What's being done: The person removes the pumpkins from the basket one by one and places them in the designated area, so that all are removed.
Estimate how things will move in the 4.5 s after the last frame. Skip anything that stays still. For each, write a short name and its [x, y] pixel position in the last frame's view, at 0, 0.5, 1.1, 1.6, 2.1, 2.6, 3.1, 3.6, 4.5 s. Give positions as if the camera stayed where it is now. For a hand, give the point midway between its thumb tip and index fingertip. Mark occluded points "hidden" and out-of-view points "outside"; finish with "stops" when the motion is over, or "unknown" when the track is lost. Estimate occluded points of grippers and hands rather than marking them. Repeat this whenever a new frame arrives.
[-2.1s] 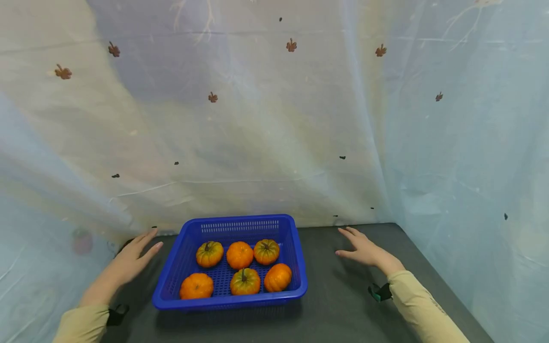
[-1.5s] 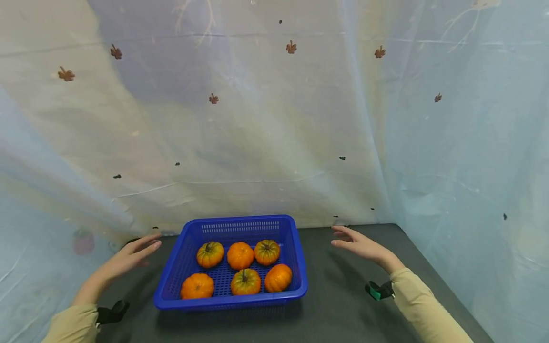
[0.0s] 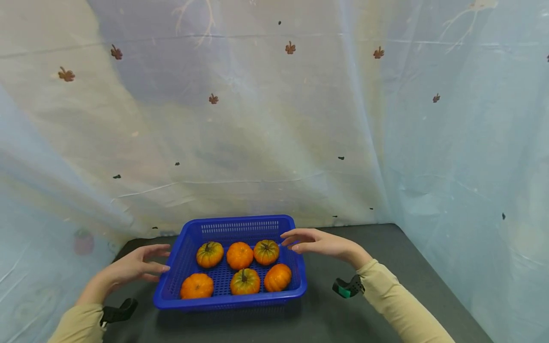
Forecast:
right hand: [284, 244] [273, 251] [265, 264] [268, 277] [269, 280] [271, 281] [270, 281] [267, 278] [264, 268]

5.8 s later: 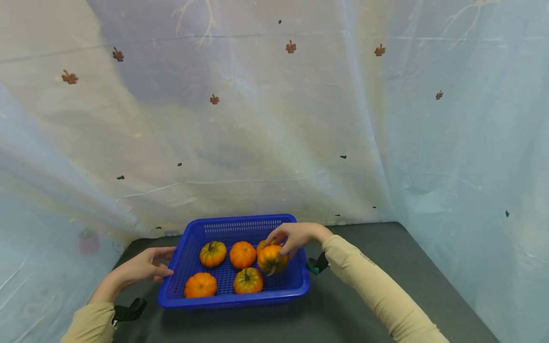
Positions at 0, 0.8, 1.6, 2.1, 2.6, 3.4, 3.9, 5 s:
small orange pumpkin with green top: [273, 260] [300, 235] [324, 240] [325, 248] [320, 246] stops
right hand: [267, 253] [303, 228] [336, 237] [337, 246] [332, 245] [330, 242] [331, 245] [338, 241]

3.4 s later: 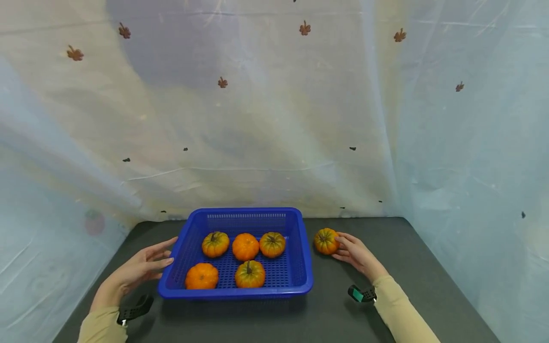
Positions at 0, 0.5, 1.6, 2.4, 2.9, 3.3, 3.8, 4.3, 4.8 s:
right hand: [334, 236] [336, 238] [342, 235] [326, 210] [299, 214] [282, 219] [269, 226] [262, 227] [260, 227]

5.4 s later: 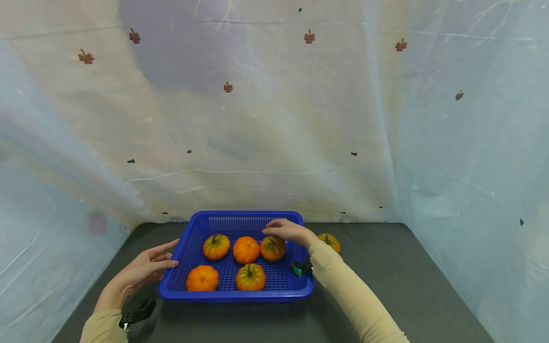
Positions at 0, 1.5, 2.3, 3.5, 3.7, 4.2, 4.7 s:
small orange pumpkin with green top: [273, 249] [270, 252] [269, 255] [275, 242] [282, 238] [301, 224] [322, 226]
right hand: [260, 231] [266, 252] [264, 256] [271, 240] [277, 236] [297, 223] [320, 224]

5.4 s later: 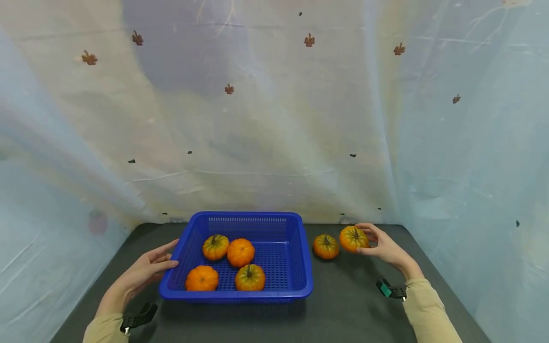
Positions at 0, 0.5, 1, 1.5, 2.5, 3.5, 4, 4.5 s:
small orange pumpkin with green top: [353, 239] [357, 250] [356, 252] [355, 249] stops
right hand: [354, 238] [357, 250] [355, 251] [354, 247] [355, 244] [330, 220] [302, 220] [280, 230]

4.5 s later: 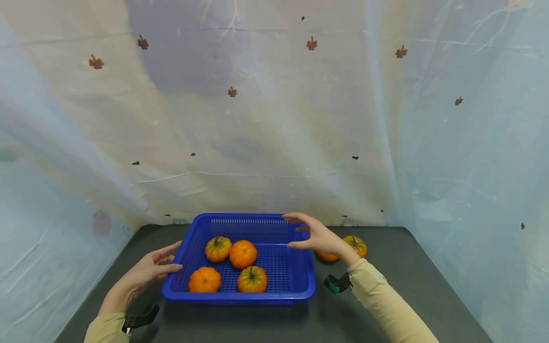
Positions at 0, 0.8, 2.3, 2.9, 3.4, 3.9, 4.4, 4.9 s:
right hand: [283, 231] [255, 254] [245, 273] [238, 269] [235, 271] [237, 264] [244, 272] [248, 272]

